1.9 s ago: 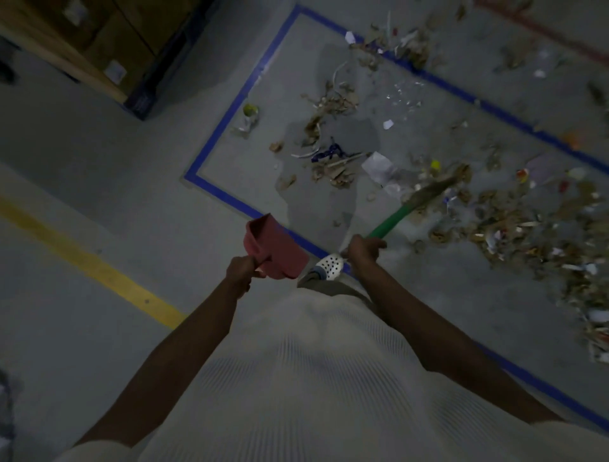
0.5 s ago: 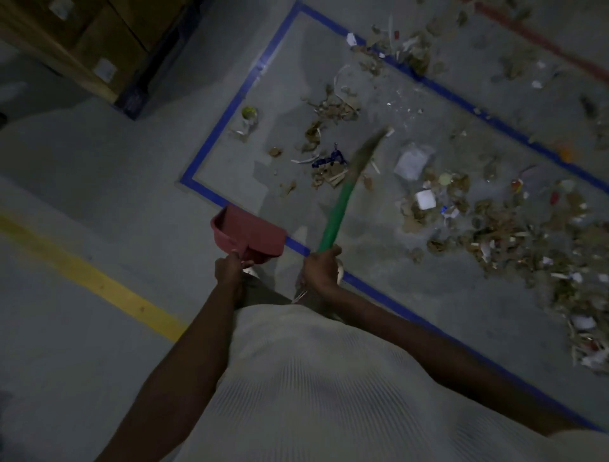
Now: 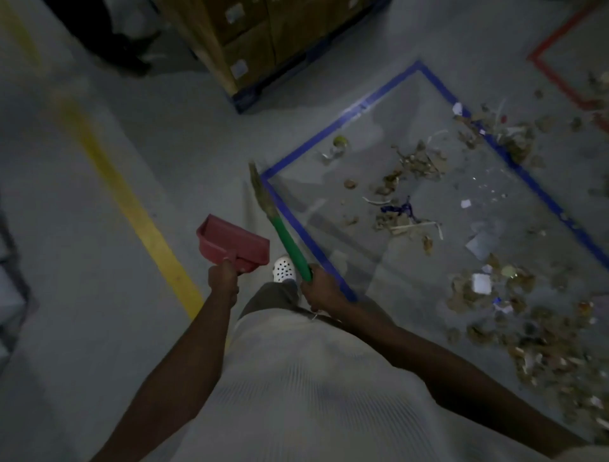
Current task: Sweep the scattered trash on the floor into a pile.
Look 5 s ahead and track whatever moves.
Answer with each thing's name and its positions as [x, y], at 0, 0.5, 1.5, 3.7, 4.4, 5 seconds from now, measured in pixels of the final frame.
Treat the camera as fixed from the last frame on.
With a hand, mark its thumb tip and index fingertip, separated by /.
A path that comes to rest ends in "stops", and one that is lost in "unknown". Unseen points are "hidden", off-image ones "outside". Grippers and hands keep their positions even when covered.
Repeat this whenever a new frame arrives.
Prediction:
red plastic dustpan: [233, 245] [253, 406] outside [198, 255] [289, 208] [340, 179]
green-handled grass broom: [276, 219] [272, 364] [347, 432] [257, 220] [401, 230] [430, 181]
cardboard and paper scraps: [528, 324] [528, 324] [528, 324] [528, 324] [520, 280] [587, 274]
dark blue wrapper: [399, 209] [399, 209] [399, 209] [399, 209] [414, 191] [481, 249]
left hand: [227, 264]/[229, 272] [265, 426]/[270, 429] outside [196, 268]/[204, 277] [293, 213]/[289, 225] [335, 182]/[326, 199]
right hand: [300, 285]/[305, 277] [337, 388]/[332, 379] outside [262, 286]/[274, 273] [381, 259]/[379, 265] [370, 216]/[384, 219]

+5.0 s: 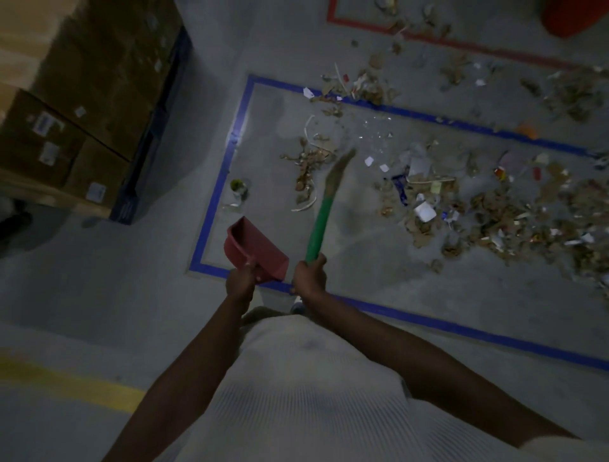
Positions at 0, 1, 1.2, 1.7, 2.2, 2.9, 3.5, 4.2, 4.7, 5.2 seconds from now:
red plastic dustpan: [255, 251] [170, 236] [171, 224] [170, 192] [216, 172] [309, 123] [285, 105] [268, 127] [290, 140] [327, 168]
green-handled grass broom: [327, 200] [232, 188] [253, 171] [238, 160] [270, 177] [426, 142] [329, 83] [347, 151] [317, 153] [437, 208]
cardboard and paper scraps: [485, 211] [396, 175] [399, 174] [436, 168] [436, 168] [507, 115] [498, 89] [466, 120] [504, 143] [542, 155]
small yellow-green cup: [237, 187] [204, 159] [229, 128] [313, 143] stops
left hand: [252, 257]/[257, 275] [167, 242]/[173, 262] [168, 229]/[171, 249] [170, 199]/[177, 214] [217, 176]/[218, 192] [303, 131]/[296, 142] [285, 112]/[275, 128] [264, 132]/[250, 143] [289, 144]/[280, 156] [326, 169]/[319, 180]
right hand: [303, 264]/[316, 254] [249, 220]/[248, 223] [257, 209]/[253, 205] [237, 223]/[253, 215] [277, 207]/[284, 209] [394, 167]/[401, 175] [323, 140]/[333, 138] [306, 183]/[324, 190] [318, 200]/[324, 196] [396, 214]/[402, 226]

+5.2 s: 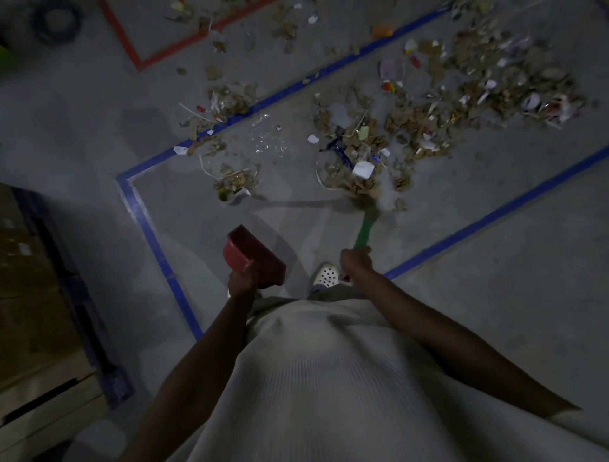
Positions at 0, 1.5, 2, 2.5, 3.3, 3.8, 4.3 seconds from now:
red plastic dustpan: [253, 257] [126, 226] [131, 211] [136, 184] [157, 91] [96, 121] [82, 105]
green-handled grass broom: [369, 217] [210, 161] [122, 171] [215, 119] [198, 30] [95, 80] [156, 51]
cardboard and paper scraps: [419, 124] [281, 93] [290, 83] [288, 48] outside [296, 4] [263, 13]
small yellow-green cup: [225, 193] [207, 108] [342, 116] stops
left hand: [254, 262]/[255, 270] [120, 229]/[137, 244] [127, 215]/[142, 232] [132, 186]/[146, 202] [155, 95]/[163, 115] [97, 120]/[113, 136] [81, 104]/[99, 125]
right hand: [342, 253]/[355, 251] [190, 217]/[215, 207] [163, 208]/[167, 199] [223, 152]/[223, 153] [199, 93]/[213, 88] [141, 104]/[145, 98] [181, 84]/[179, 82]

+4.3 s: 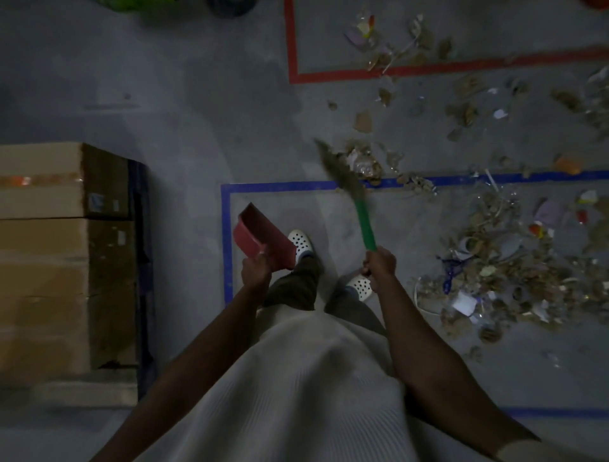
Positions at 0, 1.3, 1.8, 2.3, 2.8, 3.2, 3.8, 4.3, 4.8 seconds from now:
red plastic dustpan: [263, 238] [286, 205] [355, 179] [339, 143] [310, 113] [310, 56] [330, 31] [354, 43] outside
green-handled grass broom: [361, 205] [388, 209] [486, 161] [383, 87] [372, 92] [478, 72] outside outside outside
cardboard and paper scraps: [519, 271] [560, 251] outside [570, 242] [570, 242] [587, 106] outside outside outside
left hand: [265, 246]/[268, 260] [288, 208]/[286, 225] [353, 188]/[344, 200] [336, 153]/[333, 167] [309, 123]/[308, 138] [310, 59]/[297, 84] [332, 34]/[316, 60] [353, 47]/[337, 66] [339, 3]/[331, 27]
right hand: [371, 260]/[368, 253] [398, 249]/[402, 255] [418, 226]/[418, 225] [389, 162]/[385, 177] [389, 134]/[385, 140] [413, 105]/[404, 117] [375, 62]/[376, 85] unknown

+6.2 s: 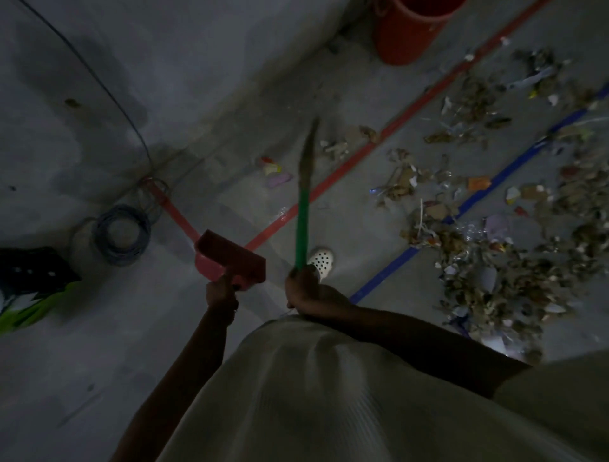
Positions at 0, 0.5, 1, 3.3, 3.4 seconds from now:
red plastic dustpan: hidden hidden [250, 246] hidden [212, 129]

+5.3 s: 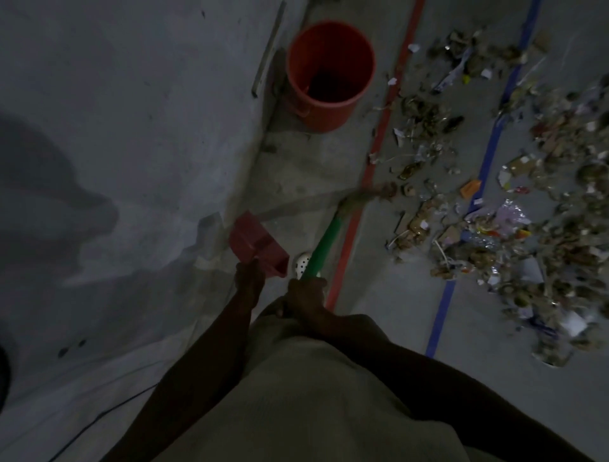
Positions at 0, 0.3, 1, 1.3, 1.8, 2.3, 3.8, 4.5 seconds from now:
red plastic dustpan: hidden [266, 230] [313, 221] [348, 225] [364, 235] [445, 253] [410, 173] [426, 123]
green-handled grass broom: hidden [301, 215] [409, 207] [385, 251] [532, 271] [493, 285] [488, 178] [542, 138]
cardboard and paper scraps: hidden [550, 219] [584, 233] [597, 241] outside outside outside outside

